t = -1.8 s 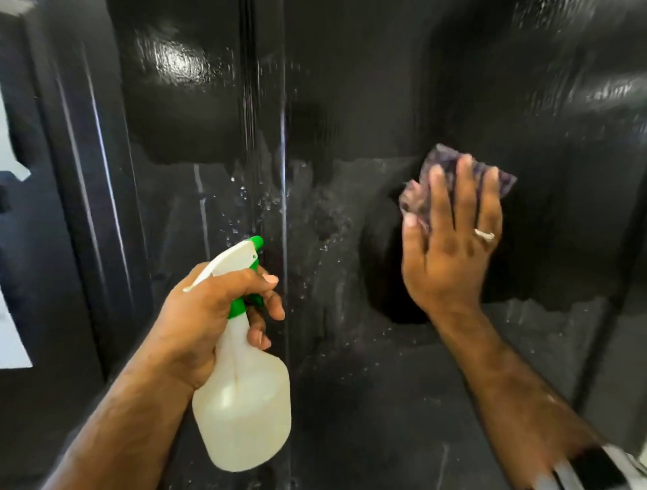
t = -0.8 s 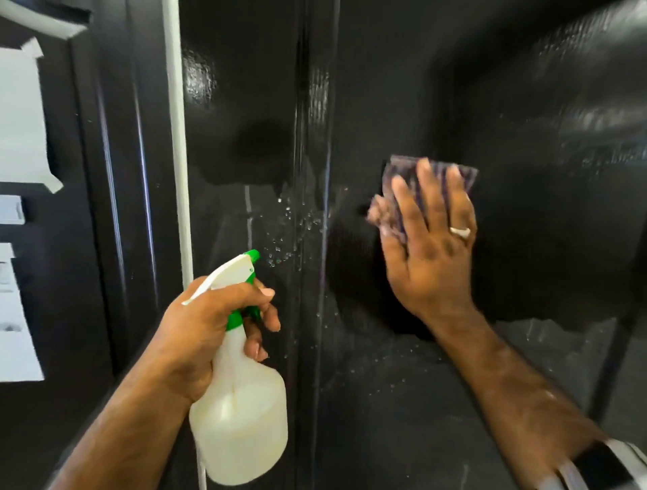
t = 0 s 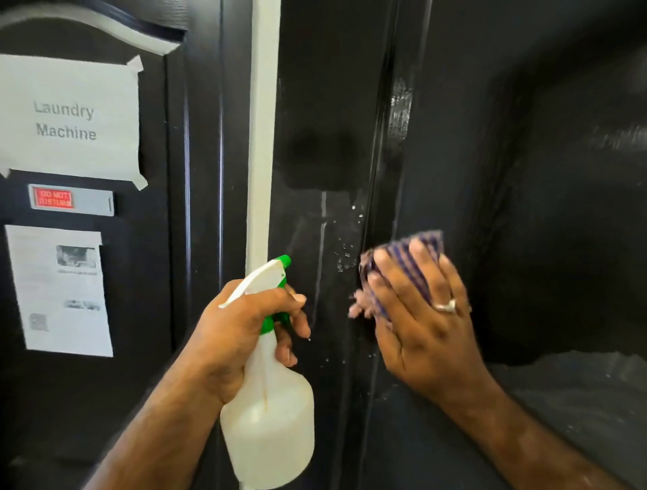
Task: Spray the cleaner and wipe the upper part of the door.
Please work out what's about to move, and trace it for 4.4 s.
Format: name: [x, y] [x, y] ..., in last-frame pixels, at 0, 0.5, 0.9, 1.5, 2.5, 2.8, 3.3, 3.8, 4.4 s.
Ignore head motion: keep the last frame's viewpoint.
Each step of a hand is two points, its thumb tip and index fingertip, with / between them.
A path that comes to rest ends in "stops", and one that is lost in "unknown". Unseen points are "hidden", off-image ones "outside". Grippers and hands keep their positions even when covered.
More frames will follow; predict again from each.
white spray bottle with green nozzle: [267, 386] [259, 389] [256, 372] [211, 391] [214, 394] [210, 466] [204, 467] [227, 455] [248, 447]
purple checked cloth: [399, 275] [399, 277] [355, 205] [329, 298] [315, 293] [351, 213] [342, 287] [352, 304] [348, 271]
left hand: [310, 304]/[291, 290] [293, 298]/[280, 283] [286, 289]/[267, 267] [235, 309]/[233, 301] [241, 313]/[238, 303] [262, 393]/[242, 362] [239, 391]/[234, 382] [256, 387]/[252, 386] [280, 377]/[274, 367]
right hand: [385, 306]/[381, 264] [378, 301]/[379, 261] [338, 239]/[343, 189] [319, 335]/[302, 292] [316, 333]/[296, 289] [333, 252]/[335, 198] [326, 317]/[329, 272] [332, 329]/[351, 281] [323, 297]/[352, 248]

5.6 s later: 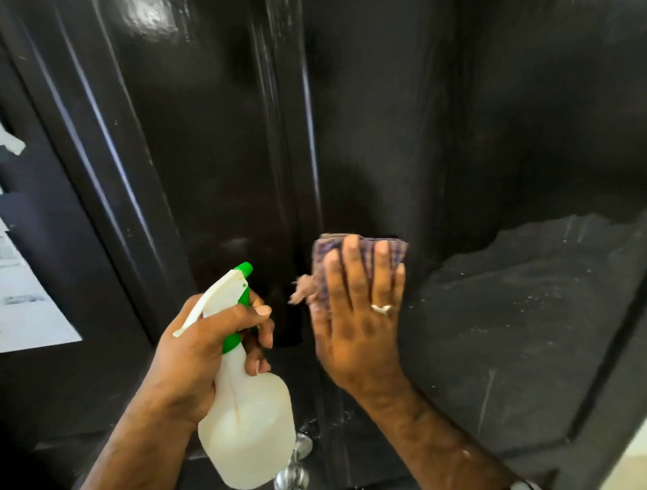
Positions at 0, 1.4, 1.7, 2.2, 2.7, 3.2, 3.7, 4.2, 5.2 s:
white spray bottle with green nozzle: [244, 386] [480, 321] [501, 323] [580, 317] outside outside outside outside [624, 322]
purple checked cloth: [353, 272] [600, 221] [627, 220] outside outside outside outside outside outside
left hand: [270, 321]/[262, 316] [514, 252]/[512, 266] [541, 256]/[532, 266] [617, 256]/[609, 264] outside outside outside outside [641, 267]/[619, 268]
right hand: [316, 298]/[336, 252] [571, 233]/[620, 200] [601, 234]/[640, 196] [637, 229]/outside outside outside outside outside outside

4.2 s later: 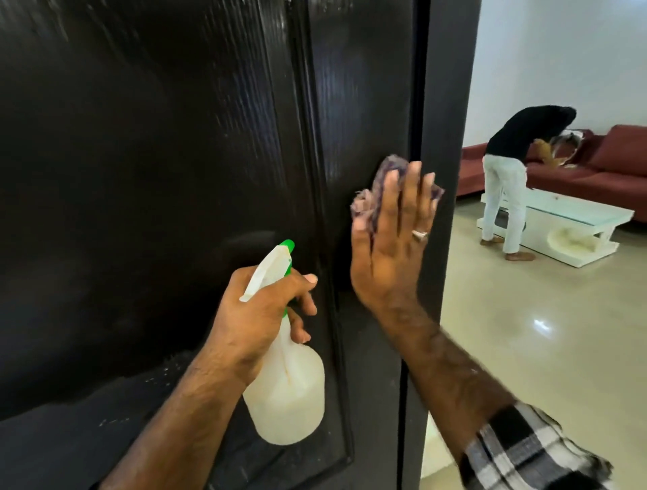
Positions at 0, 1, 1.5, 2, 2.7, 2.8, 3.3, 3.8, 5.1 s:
white spray bottle with green nozzle: [284, 354] [232, 395] [232, 412] [115, 474] outside outside outside outside outside
purple checked cloth: [394, 196] [345, 291] [351, 294] [239, 315] [218, 313] [185, 325] [65, 362] outside outside
left hand: [310, 277]/[295, 275] [260, 320]/[254, 319] [266, 335]/[257, 332] [143, 400]/[138, 390] outside outside outside outside outside
right hand: [365, 210]/[396, 174] [320, 307]/[325, 270] [327, 312]/[328, 275] [220, 342]/[224, 297] [187, 337]/[208, 292] [150, 348]/[183, 305] [37, 385]/[65, 333] outside outside

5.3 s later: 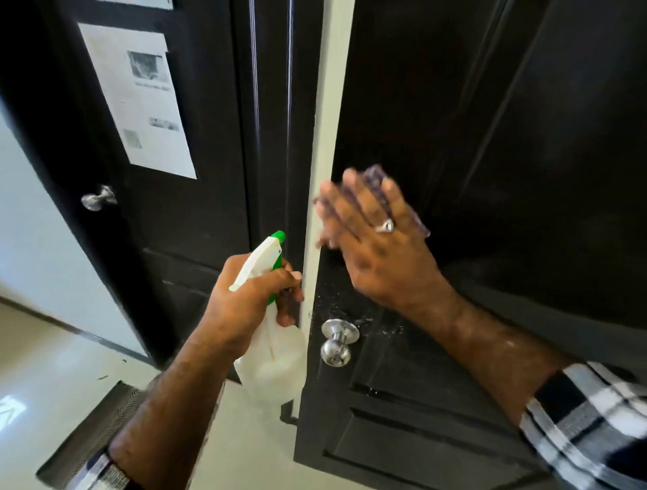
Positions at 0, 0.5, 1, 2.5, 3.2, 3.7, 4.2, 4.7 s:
white spray bottle with green nozzle: [271, 329] [285, 323] [308, 333] outside outside outside outside outside
purple checked cloth: [370, 207] [358, 226] [437, 254] outside outside outside outside outside
left hand: [294, 273]/[273, 253] [301, 272]/[302, 275] [336, 285]/[323, 261] outside outside outside outside outside
right hand: [351, 238]/[327, 197] [346, 253]/[321, 214] [409, 267]/[429, 229] outside outside outside outside outside

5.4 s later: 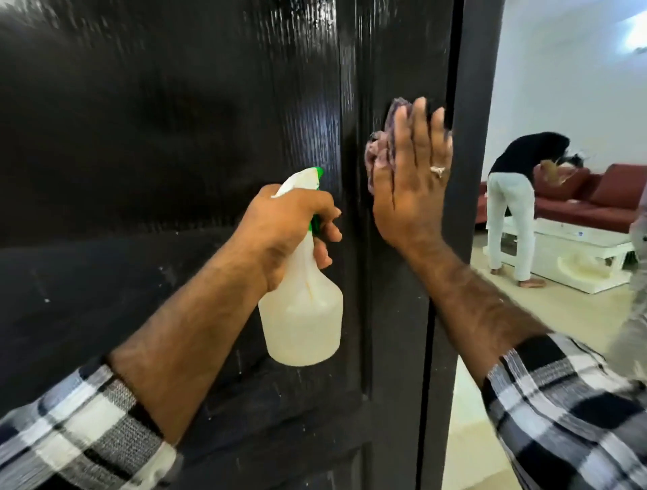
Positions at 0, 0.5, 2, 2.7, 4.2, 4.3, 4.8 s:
white spray bottle with green nozzle: [300, 279] [297, 282] [322, 321] [302, 366] [299, 392] [300, 388] [261, 388]
purple checked cloth: [404, 141] [374, 186] [411, 212] [379, 233] [411, 266] [382, 286] [333, 250]
left hand: [333, 214]/[321, 207] [321, 225]/[324, 229] [355, 265]/[329, 243] [336, 296]/[317, 286] [330, 325]/[313, 307] [329, 325]/[307, 304] [289, 322]/[262, 296]
right hand: [387, 150]/[409, 110] [362, 197]/[372, 155] [401, 218]/[419, 180] [355, 250]/[368, 209] [393, 270]/[419, 238] [361, 298]/[377, 263] [314, 268]/[329, 226]

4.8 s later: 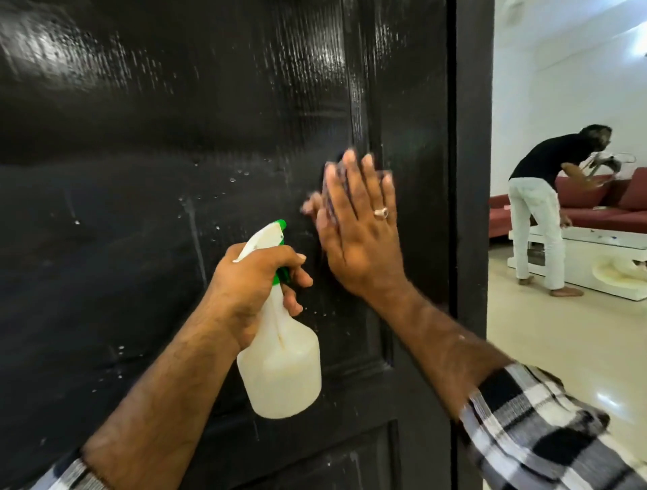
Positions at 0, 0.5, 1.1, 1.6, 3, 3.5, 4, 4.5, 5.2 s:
white spray bottle with green nozzle: [277, 329] [209, 370] [188, 366] [161, 367] [0, 426] outside outside outside outside
purple checked cloth: [346, 190] [322, 132] [274, 199] [285, 166] [177, 293] [84, 321] [4, 313] outside outside
left hand: [303, 258]/[277, 244] [239, 281]/[225, 276] [214, 283]/[194, 267] [181, 283]/[169, 271] [17, 319]/[25, 310] outside outside outside outside
right hand: [327, 208]/[340, 167] [294, 150]/[311, 102] [252, 224]/[261, 172] [257, 181]/[276, 129] [173, 326]/[136, 285] [84, 360]/[33, 315] [8, 358]/outside outside outside

